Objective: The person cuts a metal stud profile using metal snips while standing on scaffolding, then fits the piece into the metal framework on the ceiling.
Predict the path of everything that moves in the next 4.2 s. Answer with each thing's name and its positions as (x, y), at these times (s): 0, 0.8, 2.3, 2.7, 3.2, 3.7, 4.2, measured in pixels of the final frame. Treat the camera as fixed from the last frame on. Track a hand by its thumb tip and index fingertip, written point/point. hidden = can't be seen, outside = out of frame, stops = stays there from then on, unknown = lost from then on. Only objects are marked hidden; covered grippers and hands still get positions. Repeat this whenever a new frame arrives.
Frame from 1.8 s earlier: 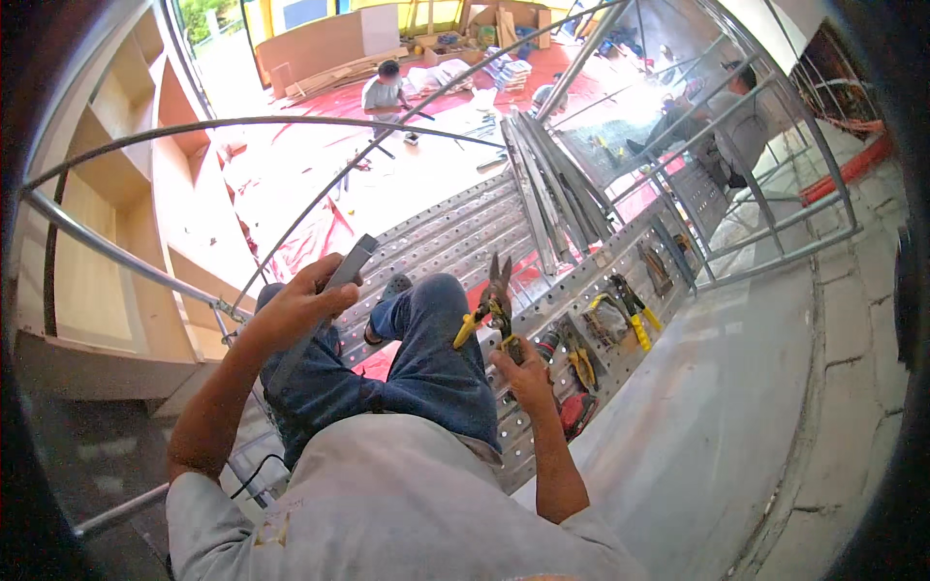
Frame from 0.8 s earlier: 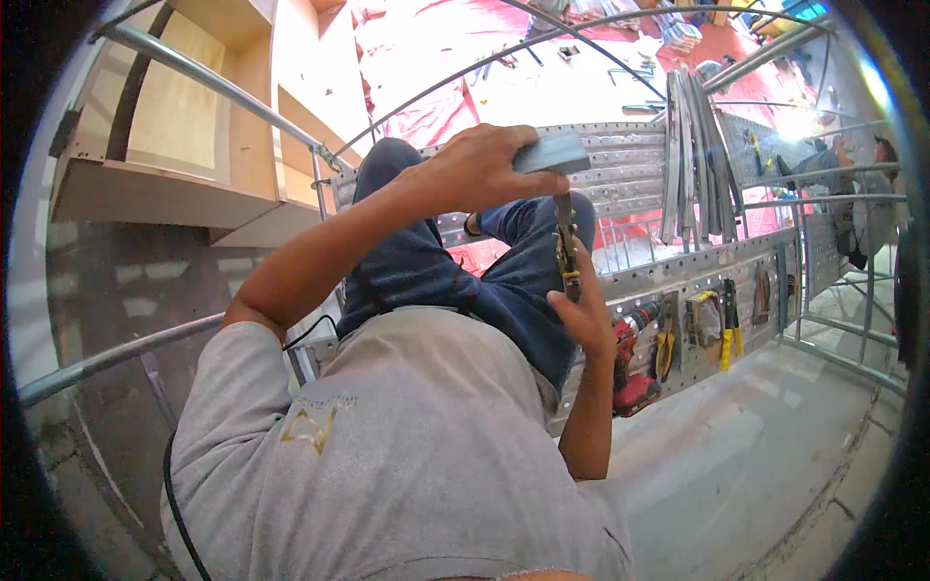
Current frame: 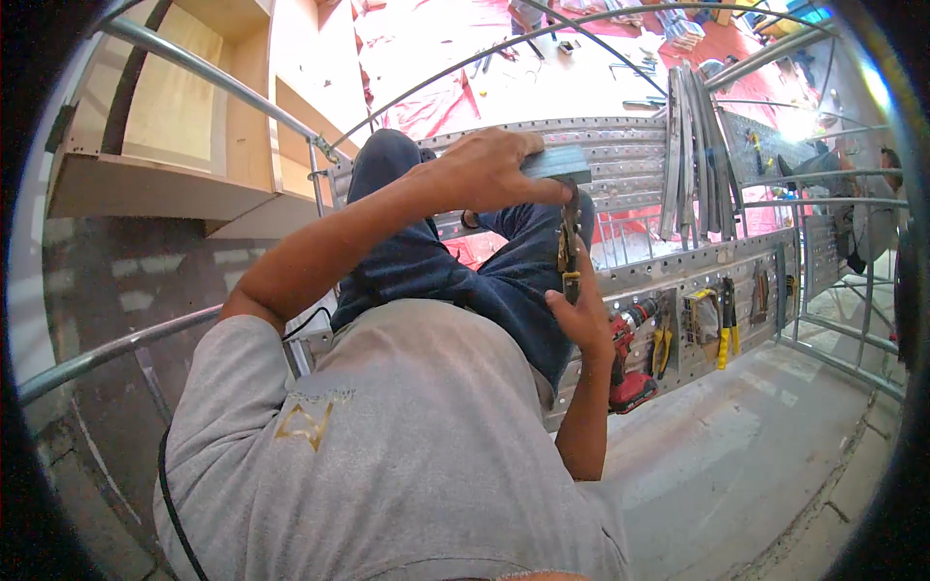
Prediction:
short gray metal stud profile: (494, 170) (484, 184) (482, 177) (478, 178) (481, 186) (466, 186) (502, 126)
yellow-handled metal snips: (570, 247) (570, 261) (567, 235) (564, 231) (568, 228) (557, 232) (646, 179)
left hand: (564, 197)/(528, 168) (564, 217)/(530, 174) (558, 197)/(524, 170) (550, 201)/(519, 167) (553, 197)/(519, 164) (523, 207)/(503, 178) (538, 184)/(562, 176)
right hand: (554, 295)/(577, 236) (550, 294)/(580, 245) (552, 268)/(564, 228) (547, 261)/(560, 227) (557, 257)/(560, 235) (544, 259)/(555, 232) (594, 224)/(588, 211)

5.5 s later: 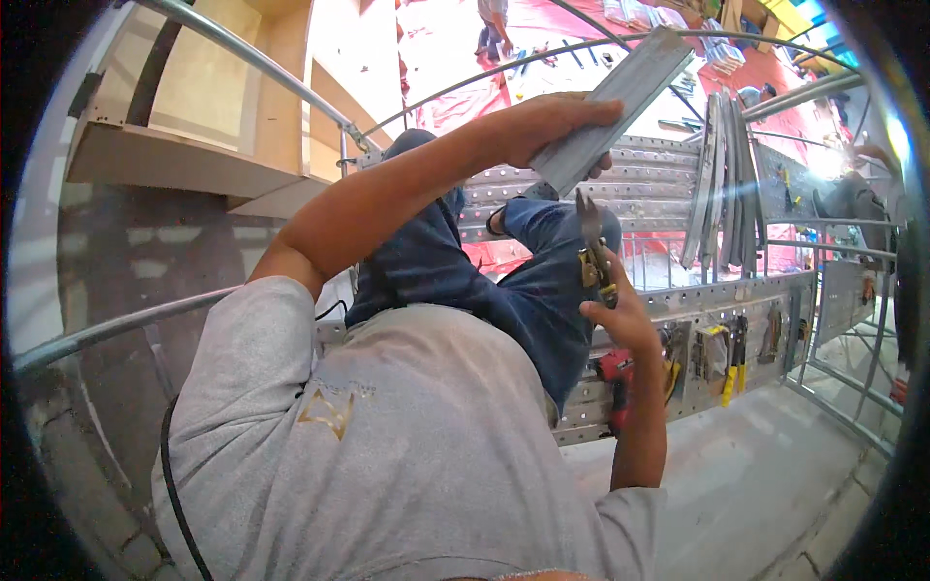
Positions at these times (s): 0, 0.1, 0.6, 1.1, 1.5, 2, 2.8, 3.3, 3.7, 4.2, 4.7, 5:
short gray metal stud profile: (615, 110) (611, 113) (621, 126) (621, 152) (625, 161) (627, 165) (602, 147) (606, 119) (592, 114) (562, 97) (464, 66) (468, 80)
yellow-handled metal snips: (594, 254) (610, 248) (594, 247) (588, 252) (587, 255) (587, 261) (577, 251) (582, 222) (573, 217) (560, 217) (595, 252) (581, 250)
left hand: (619, 107)/(610, 134) (618, 109)/(606, 137) (629, 123)/(614, 153) (635, 150)/(606, 174) (632, 155)/(612, 180) (635, 164)/(604, 191) (598, 148)/(584, 169) (609, 124)/(590, 143) (596, 124)/(575, 138) (561, 104)/(548, 125) (490, 97)/(496, 77) (496, 122)/(492, 93)
right hand: (583, 304)/(597, 250) (592, 299)/(600, 251) (589, 299)/(595, 244) (582, 303)/(592, 242) (583, 303)/(594, 242) (583, 304)/(591, 248) (573, 290)/(583, 252) (575, 255)/(581, 217) (574, 251)/(575, 217) (570, 248)/(574, 220) (578, 296)/(603, 251) (564, 292)/(593, 249)

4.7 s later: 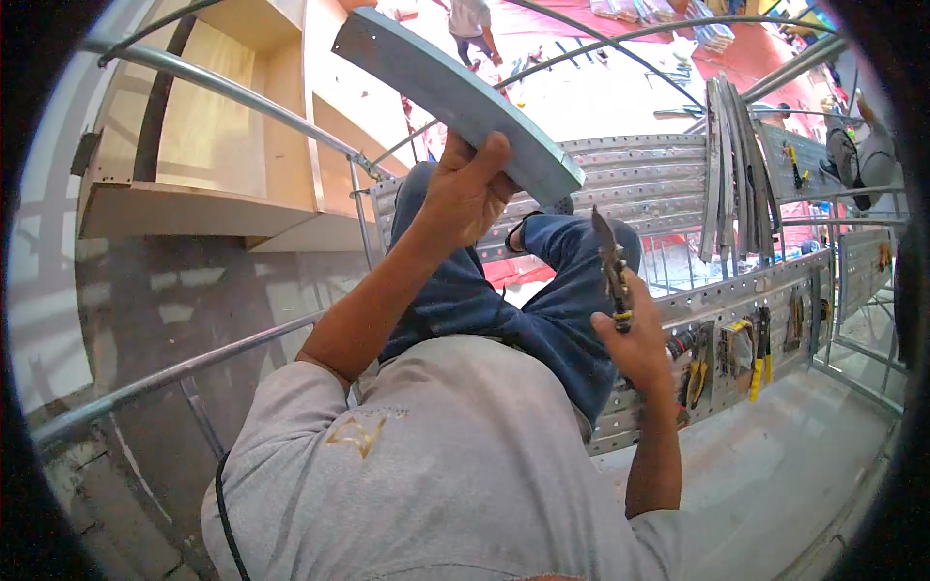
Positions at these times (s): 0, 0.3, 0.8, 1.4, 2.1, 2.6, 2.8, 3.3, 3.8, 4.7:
short gray metal stud profile: (465, 102) (471, 118) (486, 128) (492, 124) (499, 126) (483, 108) (495, 113) (481, 123) (492, 112) (524, 101)
yellow-handled metal snips: (613, 270) (599, 270) (591, 270) (592, 267) (594, 265) (605, 242) (612, 260) (599, 266) (587, 272) (595, 264)
left hand: (495, 133)/(499, 109) (504, 159)/(497, 127) (530, 176)/(520, 149) (535, 173)/(521, 145) (538, 171)/(533, 151) (513, 141)/(510, 124) (522, 136)/(517, 120) (533, 155)/(517, 134) (536, 163)/(523, 139) (546, 168)/(542, 127)
right hand: (600, 316)/(621, 268) (586, 313)/(612, 267) (586, 313)/(606, 262) (595, 312)/(603, 257) (596, 292)/(600, 267) (590, 279)/(602, 257) (597, 307)/(612, 264) (596, 301)/(615, 257) (584, 314)/(592, 276) (597, 310)/(602, 260)

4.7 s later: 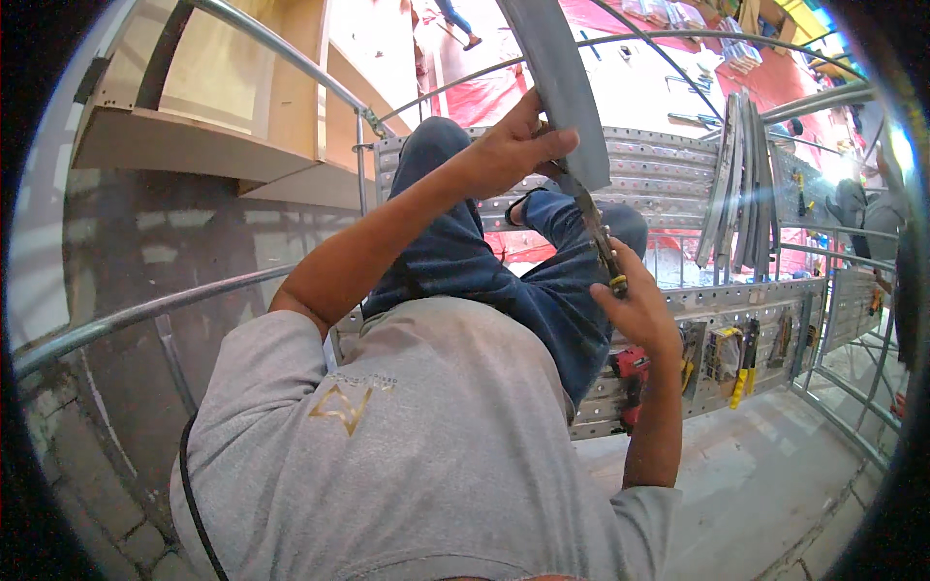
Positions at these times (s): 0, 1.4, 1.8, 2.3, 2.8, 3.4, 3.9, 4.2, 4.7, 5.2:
short gray metal stud profile: (558, 65) (531, 52) (540, 79) (510, 78) (571, 221) (550, 224) (500, 207) (499, 204) (517, 185) (557, 156)
yellow-handled metal snips: (602, 241) (612, 232) (618, 161) (597, 217) (702, 215) (674, 263) (656, 287) (660, 279) (649, 270) (618, 271)
left hand: (571, 132)/(571, 94) (559, 109)/(557, 89) (586, 149)/(570, 139) (549, 142)/(545, 114) (513, 240)/(553, 233) (605, 260)/(598, 201) (553, 235)/(546, 200) (546, 228)/(544, 196) (574, 207)/(557, 172) (620, 186)/(590, 154)
right hand: (599, 288)/(609, 238) (593, 255)/(604, 236) (589, 187)/(615, 174) (567, 220)/(572, 212) (665, 215)/(663, 192) (627, 258)/(642, 236) (614, 294)/(632, 272) (619, 288)/(634, 268) (616, 295)/(633, 262) (597, 309)/(621, 263)

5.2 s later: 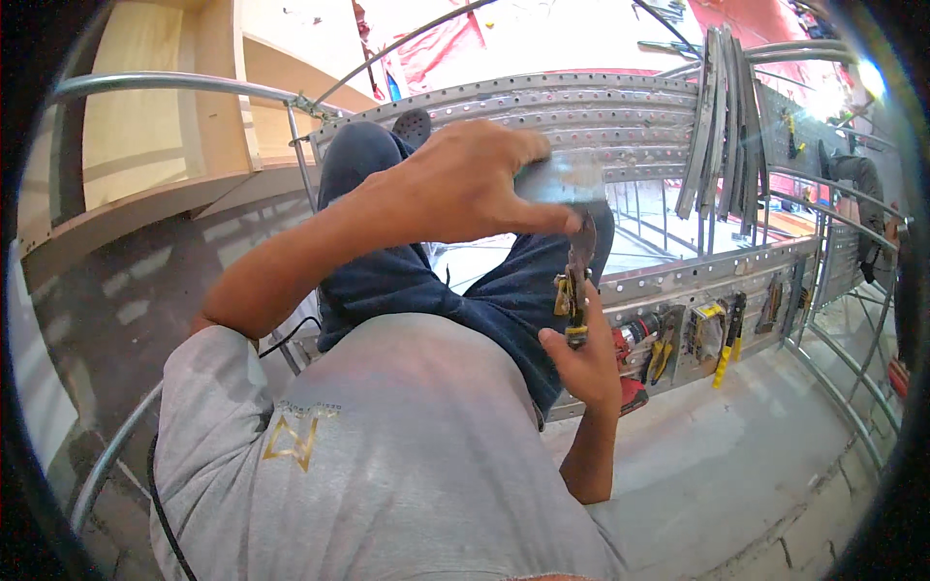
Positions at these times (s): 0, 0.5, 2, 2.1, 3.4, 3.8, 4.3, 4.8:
short gray metal stud profile: (477, 186) (469, 199) (447, 196) (443, 196) (447, 195) (516, 272) (582, 231) (549, 172)
yellow-handled metal snips: (574, 288) (573, 289) (551, 259) (549, 258) (628, 307) (640, 199) (708, 234) (563, 316)
left hand: (561, 225)/(524, 169) (557, 229)/(527, 173) (538, 235)/(493, 189) (537, 235)/(492, 190) (485, 248)/(519, 209) (488, 330)/(527, 354) (552, 316)/(565, 258) (546, 207)/(553, 208)
right hand: (549, 335)/(578, 277) (543, 330)/(579, 279) (533, 291)/(548, 263) (533, 289)/(547, 262) (584, 302)/(596, 292) (584, 236)/(582, 190) (654, 218)/(645, 190) (558, 351)/(569, 294)

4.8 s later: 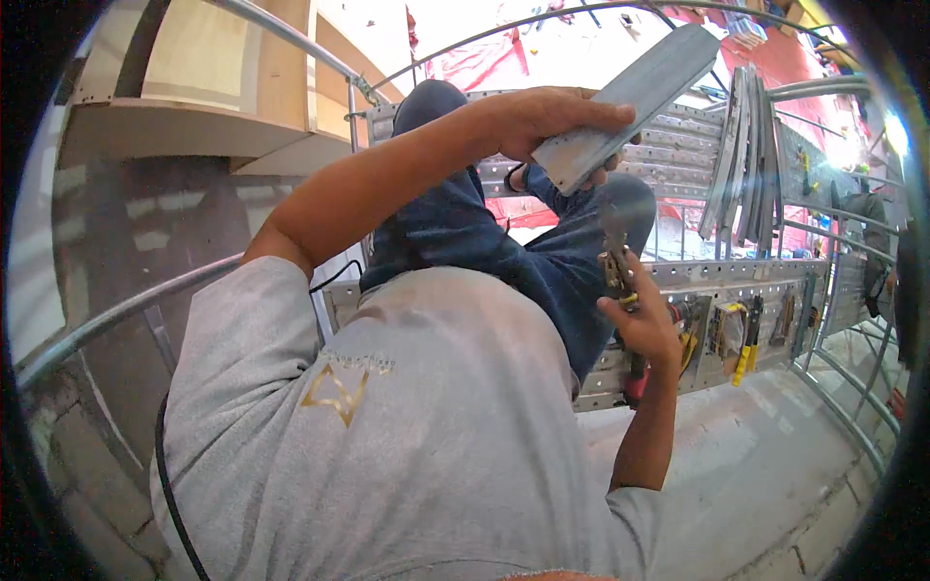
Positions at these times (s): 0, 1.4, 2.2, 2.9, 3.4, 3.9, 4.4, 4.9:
short gray metal stud profile: (631, 107) (646, 116) (613, 110) (606, 114) (578, 98) (502, 54) (513, 65) (512, 58)
yellow-handled metal snips: (618, 266) (612, 227) (589, 214) (589, 227) (582, 228) (620, 230) (609, 222) (602, 218)
left hand: (633, 122)/(626, 146) (636, 124)/(633, 152) (602, 112)/(609, 143) (594, 124)/(604, 153) (560, 136)/(571, 133) (539, 96)/(539, 77) (553, 113)/(556, 95) (558, 122)/(556, 97)
right hand: (611, 301)/(623, 247) (604, 261)/(609, 214) (589, 243)/(588, 205) (594, 245)/(591, 213) (597, 256)/(591, 222) (597, 269)/(620, 225) (594, 259)/(613, 222) (596, 251)/(611, 217)

